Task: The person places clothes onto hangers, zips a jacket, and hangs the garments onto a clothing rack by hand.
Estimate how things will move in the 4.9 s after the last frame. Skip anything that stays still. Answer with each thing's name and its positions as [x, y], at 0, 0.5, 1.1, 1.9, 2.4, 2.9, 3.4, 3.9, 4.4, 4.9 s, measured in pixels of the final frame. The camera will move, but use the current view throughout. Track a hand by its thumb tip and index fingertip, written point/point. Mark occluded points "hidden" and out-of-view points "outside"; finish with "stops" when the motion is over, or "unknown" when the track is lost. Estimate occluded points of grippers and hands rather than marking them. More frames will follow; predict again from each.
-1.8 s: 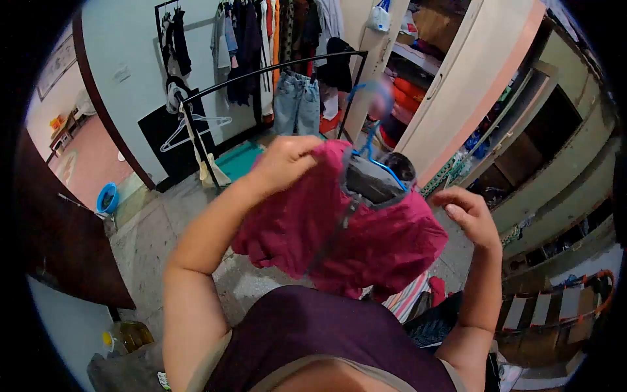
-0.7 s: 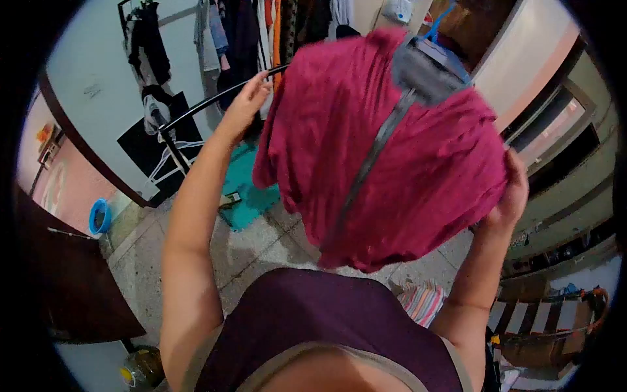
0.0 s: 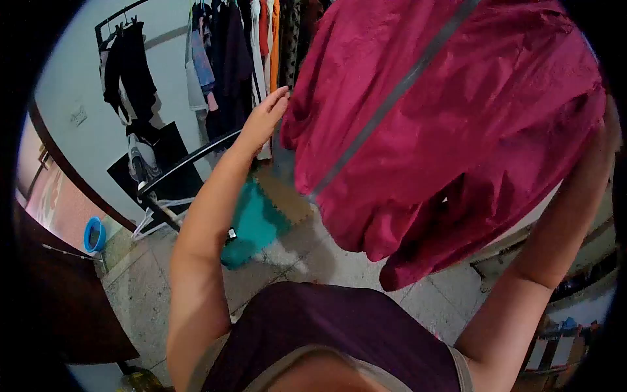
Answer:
magenta zip jacket on blue hanger: [441, 113] [429, 55] [399, 27] [362, 41] [332, 53] [314, 67] [307, 64] [294, 56] [294, 56] hidden
bunch of orange, red, white and camouflage garments: [273, 54] [273, 54] [273, 54] [259, 32] [246, 33] [248, 34] [261, 39] [261, 39] hidden hidden
left hand: [285, 97]/[287, 88] [287, 42]/[289, 42] [310, 7]/[306, 6] outside/[276, 5] outside/[262, 7] [273, 8]/[268, 12] [311, 78]/[308, 79] [320, 78]/[321, 78] [439, 198]/[446, 203] [377, 352]/[378, 352]

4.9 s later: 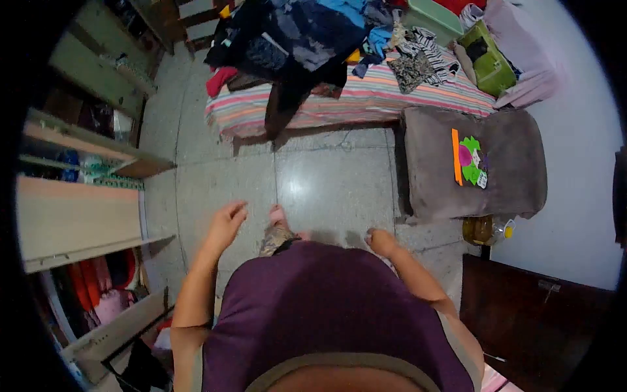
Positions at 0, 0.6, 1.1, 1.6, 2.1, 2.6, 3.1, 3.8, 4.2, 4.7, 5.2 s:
thin blue wire hanger: hidden hidden hidden hidden hidden hidden hidden hidden [429, 61] [432, 44] [436, 29]
left hand: [244, 212]/[245, 205] [272, 145]/[271, 141] [318, 192]/[317, 189] [317, 170]/[311, 166] [303, 159]/[300, 156] [296, 160]/[294, 158] [298, 163]/[297, 160] [325, 186]/[320, 185] [310, 173]/[308, 174] [285, 126]/[285, 128] [279, 146]/[278, 150]
right hand: [367, 242]/[368, 236] [375, 152]/[375, 152] [370, 146]/[371, 149] [358, 146]/[359, 144] [339, 152]/[341, 153] [337, 152]/[338, 153] [339, 156]/[340, 155] [406, 110]/[407, 111] [439, 72]/[438, 73] [439, 54]/[439, 54] [446, 36]/[444, 37]

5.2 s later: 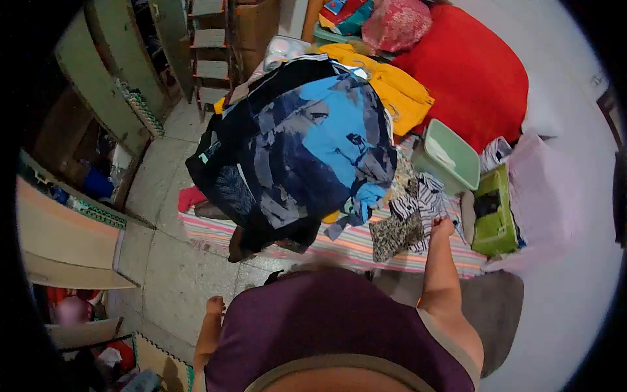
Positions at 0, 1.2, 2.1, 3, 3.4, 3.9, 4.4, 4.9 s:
blue and grey patterned shirt: [315, 147] [315, 147] [320, 147] [320, 142] [277, 154] [244, 159] [239, 166] [219, 195]
white plastic hanger: [388, 122] [388, 122] [387, 125] [357, 84] [301, 76] [232, 59] [173, 96] [162, 150]
left hand: [223, 297]/[223, 298] [263, 304]/[256, 301] [255, 288]/[250, 287] [245, 245]/[241, 242] [194, 162]/[165, 138] [122, 161]/[119, 146] [135, 172]/[122, 154] [106, 215]/[103, 199]
right hand: [447, 215]/[443, 217] [390, 149]/[396, 149] [384, 146]/[382, 152] [382, 109]/[384, 108] [345, 96]/[346, 94] [290, 61]/[297, 58] [234, 67]/[241, 60] [265, 27]/[266, 28]

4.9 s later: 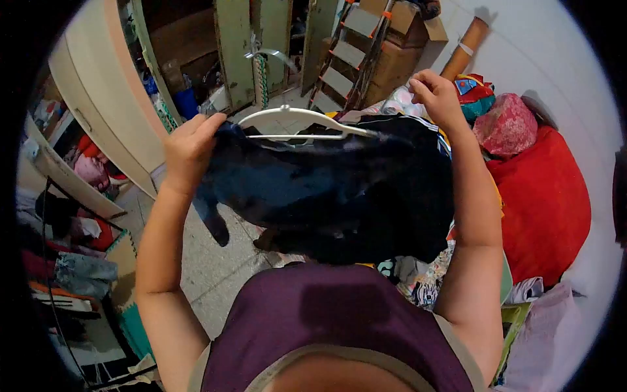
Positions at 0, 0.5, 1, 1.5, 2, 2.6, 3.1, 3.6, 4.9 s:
blue and grey patterned shirt: [294, 186] [291, 190] [393, 179] [378, 200] [356, 210] [297, 196] [285, 169] [281, 197] [289, 168]
white plastic hanger: [289, 122] [301, 111] [386, 97] [390, 108] [344, 139] [378, 146] [410, 159] [421, 148] [344, 102]
left hand: [210, 131]/[219, 117] [239, 135]/[245, 127] [346, 278]/[366, 228] [328, 109]/[318, 80] [281, 132]/[289, 129] [273, 131]/[283, 125] [260, 102]/[266, 96] [276, 123]/[283, 123] [294, 58]/[296, 61]
right hand: [413, 83]/[412, 84] [305, 110]/[310, 88] [411, 61]/[408, 83] [415, 57]/[414, 89] [386, 87]/[383, 140] [376, 123]/[377, 116] [423, 189]/[410, 178] [437, 181]/[422, 174] [398, 112]/[365, 110]

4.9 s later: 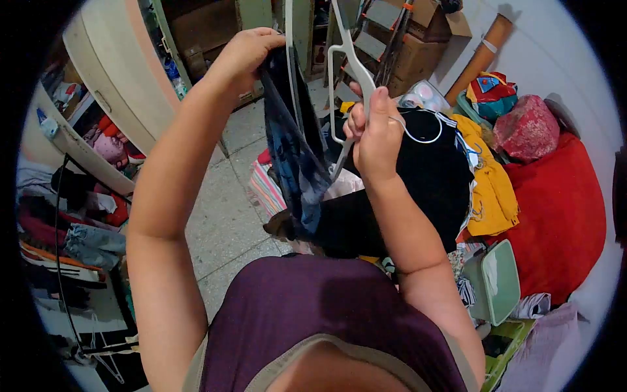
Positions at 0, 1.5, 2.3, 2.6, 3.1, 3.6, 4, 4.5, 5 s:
blue and grey patterned shirt: [294, 152] [315, 183] [292, 181] [288, 186] [271, 163] [253, 119] [253, 117] [244, 148] [207, 175]
white plastic hanger: [338, 83] [382, 122] [370, 138] [323, 111] [252, 63] [227, 46] [213, 49] [214, 40] [149, 65]
left hand: [285, 41]/[288, 44] [249, 106]/[258, 75] [204, 120]/[214, 122] [213, 112]/[213, 83] [192, 87]/[191, 88] [155, 51]/[157, 46] [138, 58]/[142, 56] [134, 70]/[138, 68] [89, 152]/[89, 131]
right hand: [384, 89]/[353, 89] [411, 101]/[406, 120] [390, 115]/[390, 135] [322, 85]/[339, 104] [378, 77]/[373, 81] [383, 50]/[378, 46] [386, 21]/[376, 16] [343, 21]/[335, 19] [282, 28]/[280, 31]

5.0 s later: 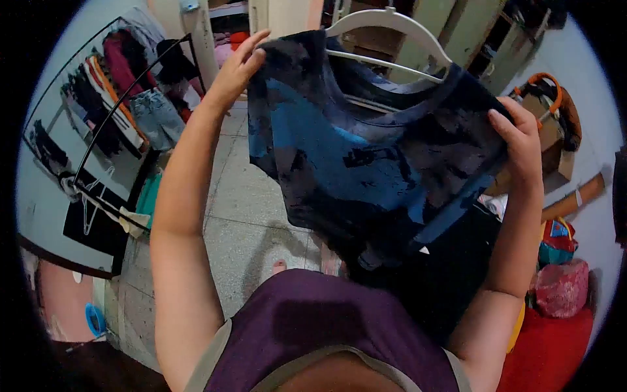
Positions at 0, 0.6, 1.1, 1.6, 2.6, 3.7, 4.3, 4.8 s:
blue and grey patterned shirt: [367, 162] [250, 66] [179, 80] [189, 50] [108, 51] [128, 38] [115, 45] [120, 49]
white plastic hanger: [387, 44] outside outside [165, 5] hidden [126, 10] [106, 34] [114, 29]
left hand: [265, 50]/[268, 34] [178, 97]/[199, 100] [171, 123]/[183, 115] [214, 116]/[224, 113] [72, 106]/[63, 106] [135, 63]/[136, 61] [106, 61]/[107, 60] [113, 67]/[115, 66]
right hand: [492, 113]/[487, 111] outside outside outside outside outside [124, 17]/[124, 19] [129, 15]/[129, 16]

